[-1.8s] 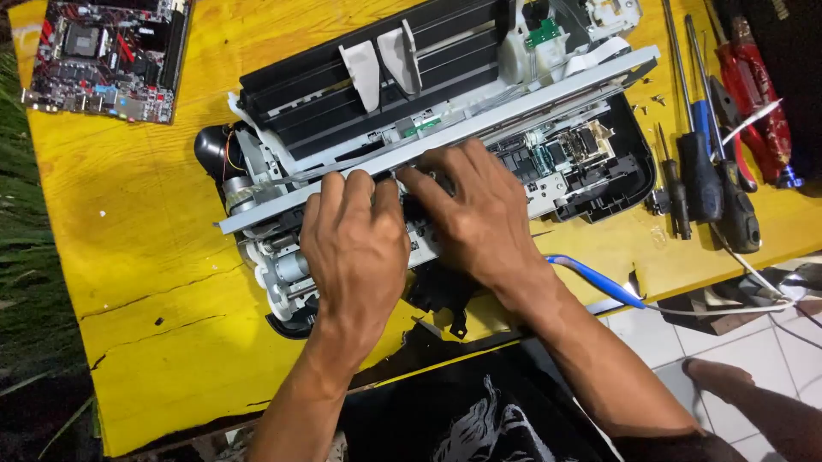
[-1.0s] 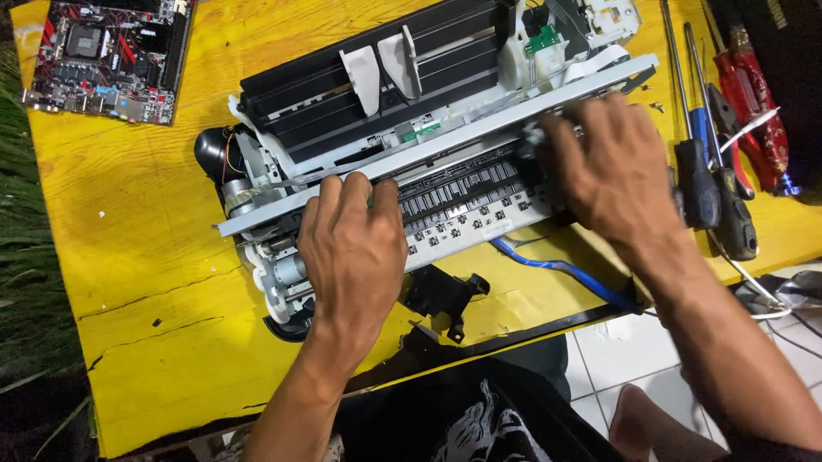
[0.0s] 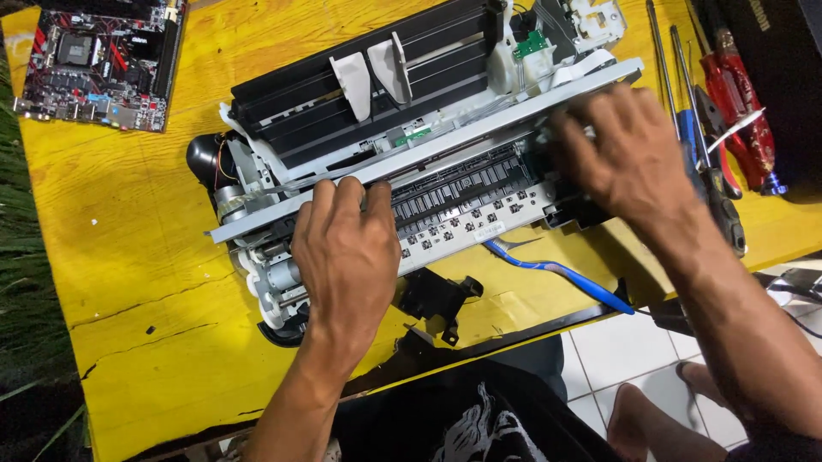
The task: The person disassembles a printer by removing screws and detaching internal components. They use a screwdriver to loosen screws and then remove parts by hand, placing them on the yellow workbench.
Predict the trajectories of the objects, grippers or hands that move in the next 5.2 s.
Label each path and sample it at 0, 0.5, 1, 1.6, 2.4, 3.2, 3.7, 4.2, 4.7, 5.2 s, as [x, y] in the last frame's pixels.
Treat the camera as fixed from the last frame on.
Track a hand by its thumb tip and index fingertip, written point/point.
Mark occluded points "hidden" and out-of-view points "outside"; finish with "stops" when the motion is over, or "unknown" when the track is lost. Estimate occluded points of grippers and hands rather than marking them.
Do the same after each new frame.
crumpled stained white tissue: [546, 136] hidden hidden [418, 174] [588, 117] [486, 159] [414, 189] [409, 192] [404, 195] [522, 140]
left hand: [383, 194]/[376, 182] [377, 196]/[374, 199] [377, 194]/[376, 193] [370, 207]/[380, 196] [372, 200]/[375, 191] [378, 197]/[378, 202] [389, 198]/[390, 183] [364, 214]/[376, 197] [337, 223]/[351, 208] [385, 221]/[394, 207]
right hand: [565, 133]/[553, 114] [424, 190]/[409, 176] [422, 183]/[413, 180] [426, 181]/[434, 186] [593, 104]/[602, 94] [415, 182]/[411, 175] [424, 186]/[426, 178] [437, 174]/[434, 172] [416, 189]/[416, 188] [538, 132]/[544, 125]

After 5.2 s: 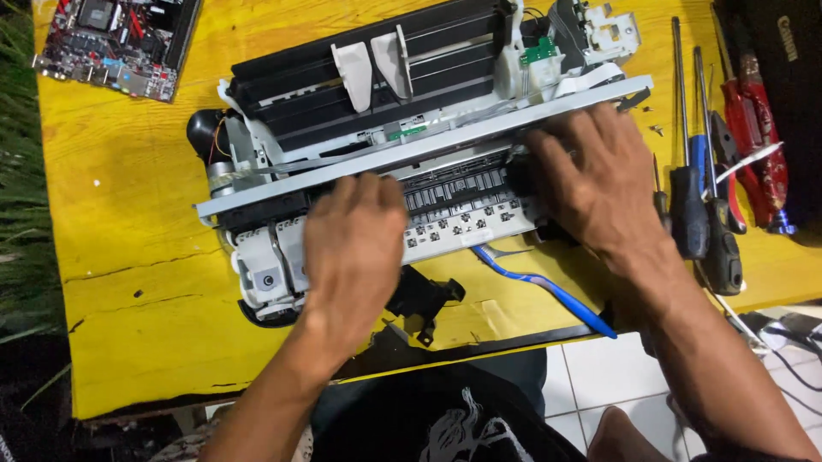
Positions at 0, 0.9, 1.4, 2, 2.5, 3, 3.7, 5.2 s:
opened inkjet printer mechanism: [414, 155] [417, 145] [405, 150] [366, 141] [372, 135] [369, 139] stops
crumpled stained white tissue: [520, 148] [569, 120] [548, 126] [508, 137] [549, 135] [525, 151] [559, 105] outside
left hand: [371, 213]/[382, 200] [460, 176]/[464, 144] [461, 243]/[443, 268] [430, 235]/[402, 222] [449, 153]/[460, 145] [451, 145]/[460, 140] [385, 121]/[383, 125] [232, 64]/[209, 3]
right hand: [537, 141]/[543, 134] [554, 116]/[570, 110] [555, 107]/[564, 110] [521, 118]/[519, 121] [543, 117]/[555, 112] [503, 142]/[505, 134] [595, 88]/[584, 74] outside

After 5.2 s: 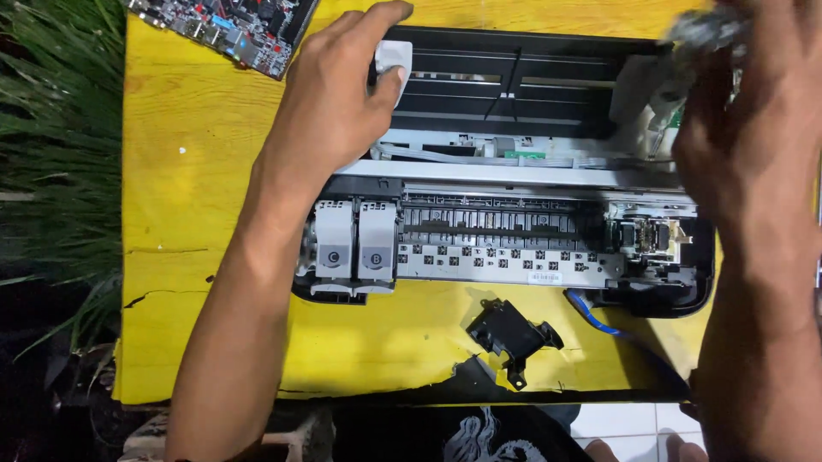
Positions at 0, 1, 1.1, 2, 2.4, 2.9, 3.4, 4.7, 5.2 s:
crumpled stained white tissue: [704, 45] [518, 93] [538, 94] [459, 103] [480, 119] [538, 102] outside [534, 121] [433, 133]
left hand: [399, 71]/[404, 4] [371, 60]/[392, 6] [371, 59]/[392, 5] [377, 59]/[391, 4] [375, 62]/[389, 1] [375, 59]/outside [372, 60]/[391, 2] [375, 60]/outside [363, 40]/outside
right hand: [731, 72]/outside [561, 115]/[519, 87] [586, 119]/[536, 85] [504, 97]/[451, 88] [517, 129]/[495, 122] [546, 119]/[544, 82] outside [564, 139]/[549, 111] [437, 124]/[434, 115]

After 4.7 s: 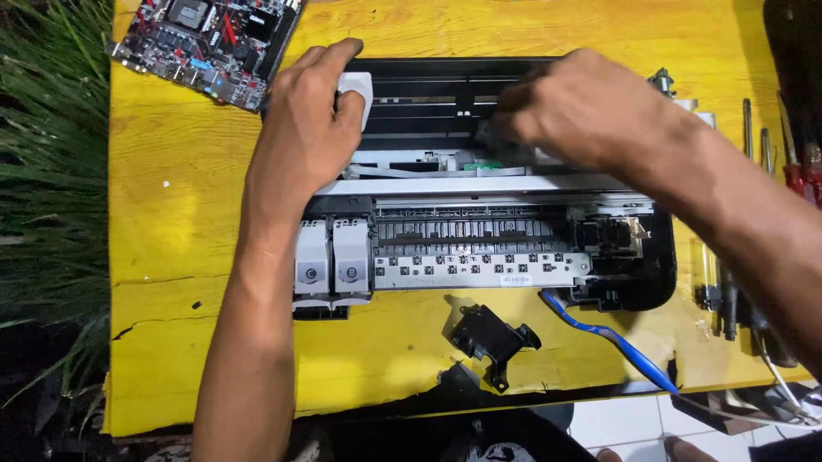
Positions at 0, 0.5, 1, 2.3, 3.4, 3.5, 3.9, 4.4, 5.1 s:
crumpled stained white tissue: [493, 135] [401, 151] [452, 154] [494, 171] [571, 196] [655, 189] [495, 177] [616, 197] [668, 88]
left hand: [341, 90]/[353, 36] [327, 73]/[342, 31] [336, 76]/[349, 43] [393, 128]/[402, 89] [414, 194]/[446, 159] [416, 195]/[446, 158] [419, 202]/[448, 160] [417, 212]/[436, 156] [410, 212]/[435, 157]
right hand: [521, 149]/[506, 125] [404, 143]/[400, 135] [445, 125]/[434, 147] [489, 181]/[502, 180] [610, 181]/[585, 183] [692, 176]/[662, 180] [463, 197]/[474, 183] [647, 183]/[635, 181] [657, 94]/[672, 67]

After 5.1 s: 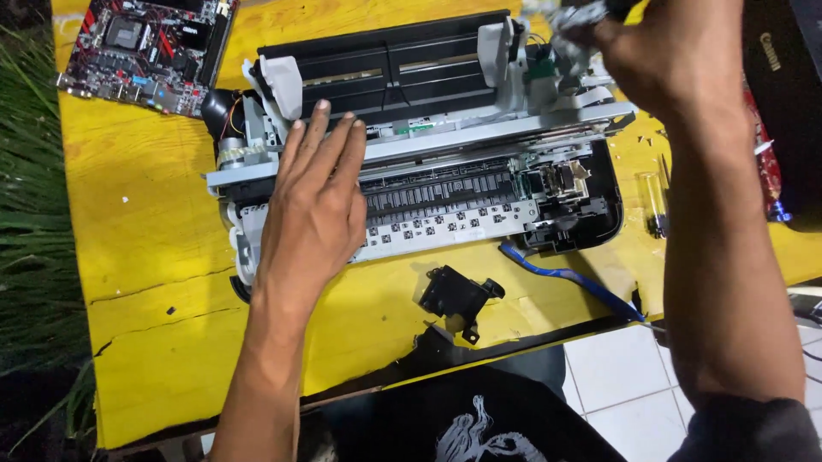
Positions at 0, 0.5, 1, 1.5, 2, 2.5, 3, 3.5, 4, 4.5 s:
crumpled stained white tissue: [568, 28] [558, 66] [580, 26] [553, 79] outside [550, 87] [540, 85] [645, 8] [612, 51] outside
right hand: [560, 36]/[566, 7] [569, 58]/[565, 31] [574, 58]/[618, 10] [560, 94]/[548, 81] outside [545, 94]/[549, 61] [561, 74]/[564, 74] [639, 24]/outside [627, 56]/[623, 34] outside

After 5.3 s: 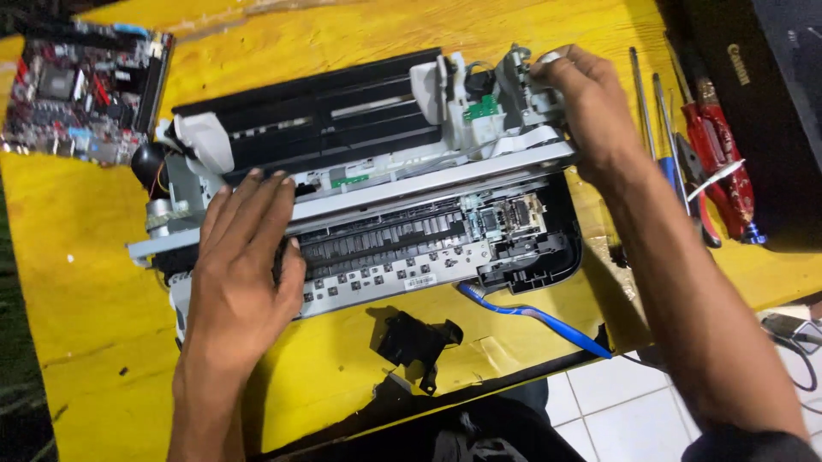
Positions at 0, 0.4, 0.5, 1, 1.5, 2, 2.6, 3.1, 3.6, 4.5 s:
opened inkjet printer mechanism: [360, 200] [354, 200] [351, 198] [355, 206] [348, 215] [354, 211] [351, 223] [346, 226] stops
crumpled stained white tissue: [548, 62] [555, 71] [556, 74] [565, 87] [561, 91] [571, 91] [572, 89] [564, 96] [555, 95] [565, 88]
left hand: [295, 240]/[290, 185] [518, 79]/[533, 54] [524, 71]/[535, 53] [525, 83]/[533, 74] [506, 81]/[518, 54] [354, 103]/[337, 108] [511, 65]/[509, 63] [520, 77]/[525, 76] [522, 81]/[526, 78] [513, 80]/[532, 80]
right hand: [546, 71]/[538, 80] [549, 60]/[534, 75] [552, 60]/[533, 77] [546, 87]/[546, 99] [536, 93]/[542, 98] [546, 79]/[540, 82] [530, 75]/[529, 92] [574, 73]/[551, 91] [521, 119]/[564, 78] [537, 106]/[552, 80]

